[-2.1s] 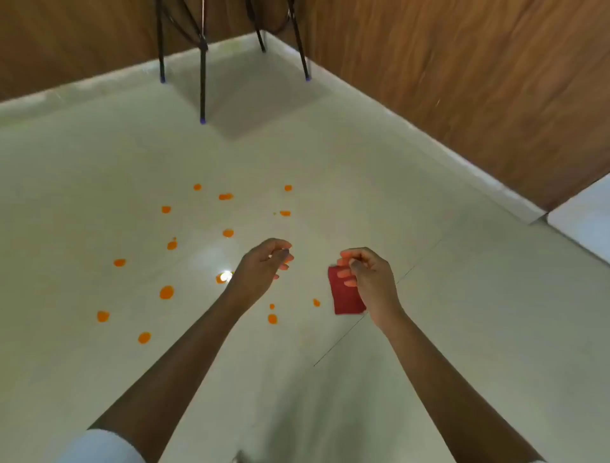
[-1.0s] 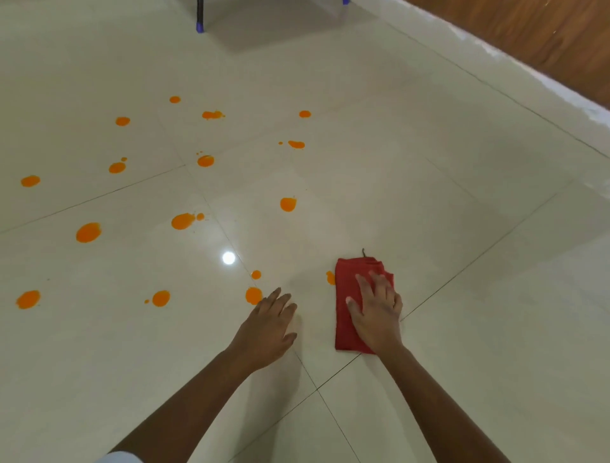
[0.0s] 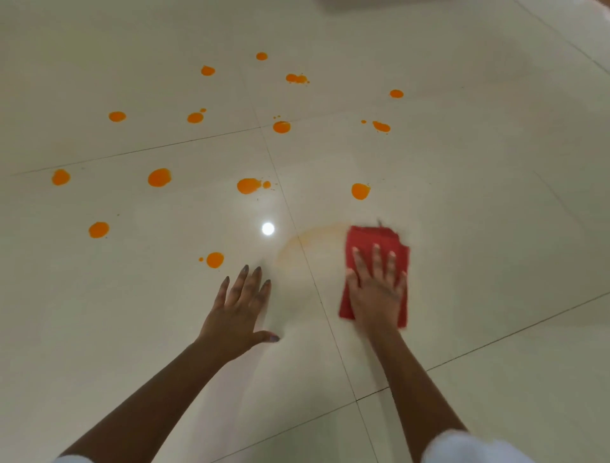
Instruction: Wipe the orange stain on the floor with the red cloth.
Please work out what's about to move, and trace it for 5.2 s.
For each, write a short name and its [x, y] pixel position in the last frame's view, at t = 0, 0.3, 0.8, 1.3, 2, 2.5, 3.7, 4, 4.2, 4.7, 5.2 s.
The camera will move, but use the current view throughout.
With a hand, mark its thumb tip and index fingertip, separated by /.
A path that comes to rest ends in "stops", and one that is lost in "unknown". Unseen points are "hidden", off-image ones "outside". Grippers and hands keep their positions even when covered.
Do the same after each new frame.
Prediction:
red cloth: [376, 276] [306, 270] [287, 254] [262, 245] [240, 300] [227, 290] [158, 219] [101, 249] [160, 205] [156, 238] [108, 249]
left hand: [279, 332]/[259, 289] [273, 335]/[253, 294] [219, 328]/[198, 301] [183, 335]/[159, 281] [195, 329]/[163, 281] [183, 335]/[165, 280] [67, 302]/[49, 261] [75, 300]/[33, 257] [78, 303]/[39, 257] [63, 298]/[37, 254] [45, 298]/outside
right hand: [350, 273]/[356, 250] [284, 273]/[279, 251] [265, 259]/[265, 241] [238, 249]/[238, 229] [213, 314]/[213, 291] [207, 301]/[192, 282] [124, 220]/[126, 204] [68, 262]/[59, 245] [130, 203]/[130, 183] [123, 237]/[127, 218] [66, 253]/[77, 234]

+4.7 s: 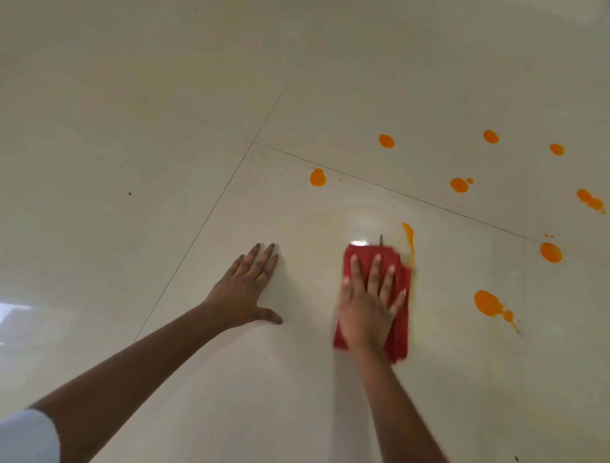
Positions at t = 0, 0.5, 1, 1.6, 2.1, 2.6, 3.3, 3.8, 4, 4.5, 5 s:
red cloth: [375, 301] [338, 290] [287, 249] [285, 186] [295, 168] [352, 197] [371, 315] [379, 275] [412, 225] [443, 310] [523, 380]
left hand: [288, 320]/[276, 247] [261, 292]/[243, 229] [240, 277]/[225, 209] [255, 250]/[233, 188] [254, 250]/[234, 188] [254, 252]/[235, 189] [330, 300]/[327, 226] [343, 293]/[343, 218] [341, 291]/[343, 219] [348, 297]/[349, 224] [389, 339]/[402, 263]
right hand: [348, 280]/[355, 258] [306, 273]/[312, 248] [247, 249]/[243, 226] [253, 183]/[243, 165] [264, 162]/[257, 142] [324, 186]/[322, 164] [345, 295]/[354, 272] [354, 258]/[360, 237] [394, 208]/[400, 190] [429, 285]/[440, 266] [511, 349]/[530, 335]

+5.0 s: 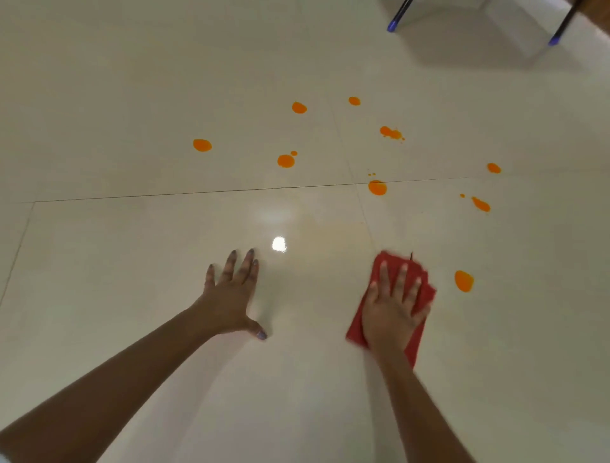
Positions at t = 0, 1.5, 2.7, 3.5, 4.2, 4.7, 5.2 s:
red cloth: [393, 305] [392, 330] [489, 306] [545, 311] [470, 316] [483, 279] [461, 273]
left hand: [270, 337]/[256, 258] [346, 363]/[343, 282] [425, 318]/[415, 259] [457, 329]/[444, 264] [434, 309]/[435, 268] [418, 297]/[407, 257] [396, 272]/[403, 244]
right hand: [374, 285]/[385, 265] [368, 311]/[372, 285] [469, 288]/[476, 268] [526, 290]/[539, 275] [454, 303]/[458, 289] [514, 271]/[499, 263] [487, 261]/[490, 253]

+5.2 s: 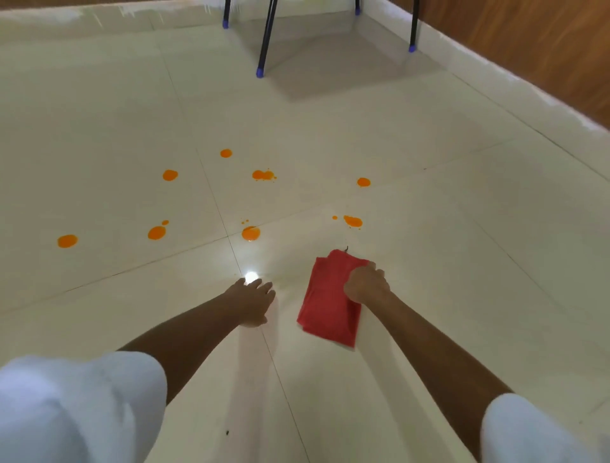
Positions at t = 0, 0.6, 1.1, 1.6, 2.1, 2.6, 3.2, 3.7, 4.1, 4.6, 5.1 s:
red cloth: [335, 298] [308, 306] [252, 258] [261, 233] [268, 236] [231, 257] [166, 247] [181, 226] [131, 241] [108, 227] [115, 216]
left hand: [267, 317]/[276, 285] [232, 316]/[244, 279] [214, 315]/[207, 274] [209, 303]/[195, 264] [190, 295]/[172, 268] [142, 297]/[115, 272] [135, 300]/[116, 274] [115, 301]/[86, 270] [86, 307]/[52, 283] [55, 307]/[18, 290] [56, 307]/[19, 289]
right hand: [349, 282]/[359, 270] [295, 288]/[298, 266] [229, 252]/[232, 230] [243, 224]/[245, 206] [252, 226]/[259, 209] [212, 245]/[223, 227] [143, 243]/[136, 226] [162, 219]/[162, 203] [104, 241]/[99, 222] [83, 224]/[80, 207] [91, 212]/[89, 196]

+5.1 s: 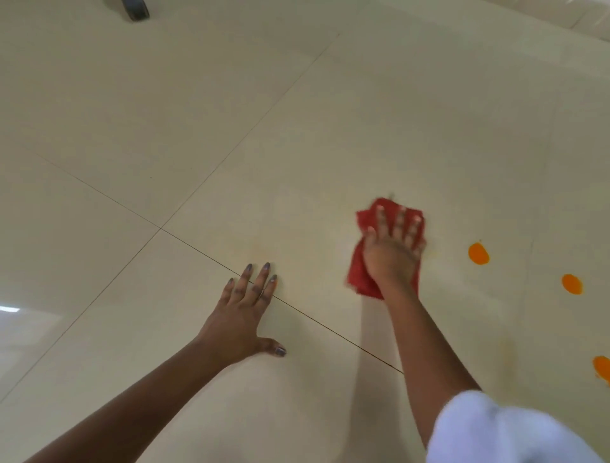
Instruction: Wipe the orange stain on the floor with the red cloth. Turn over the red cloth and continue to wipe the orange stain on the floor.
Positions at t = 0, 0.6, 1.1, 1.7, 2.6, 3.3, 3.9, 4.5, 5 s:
red cloth: [387, 250] [418, 359] outside outside outside outside outside outside outside
left hand: [289, 353]/[271, 271] [305, 361]/[281, 270] [418, 449]/[413, 333] outside/[498, 410] outside outside outside outside [486, 422]/outside
right hand: [373, 230]/[384, 208] [403, 328]/[422, 306] [462, 423]/[483, 399] [504, 460]/[521, 426] outside outside outside outside outside

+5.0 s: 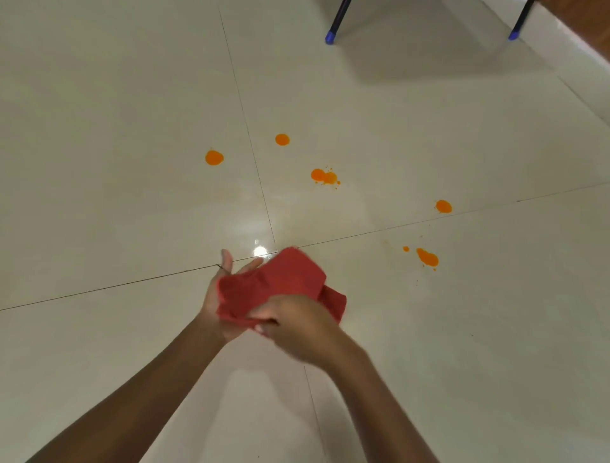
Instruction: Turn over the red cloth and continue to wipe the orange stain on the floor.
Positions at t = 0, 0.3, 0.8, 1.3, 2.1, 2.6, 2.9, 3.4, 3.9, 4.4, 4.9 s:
red cloth: [282, 289] [279, 310] [275, 309] [342, 303] [413, 280] [427, 248] [471, 268] [507, 294] [543, 282] [513, 241] [485, 206]
left hand: [231, 249]/[277, 261] [203, 259]/[247, 273] [240, 279]/[240, 276] [293, 303]/[281, 252] [366, 298]/[346, 231] [366, 299]/[347, 233] [366, 298]/[347, 233] [424, 304]/[390, 243] [435, 296]/[417, 235] [445, 270]/[407, 221] [421, 255]/[388, 217]
right hand: [257, 319]/[251, 325] [280, 303]/[271, 294] [278, 296]/[274, 277] [313, 299]/[321, 272] [388, 277]/[388, 253] [406, 249]/[398, 226] [450, 257]/[444, 240] [482, 284]/[487, 264] [518, 268]/[524, 251] [493, 228]/[497, 213] [465, 195]/[470, 180]

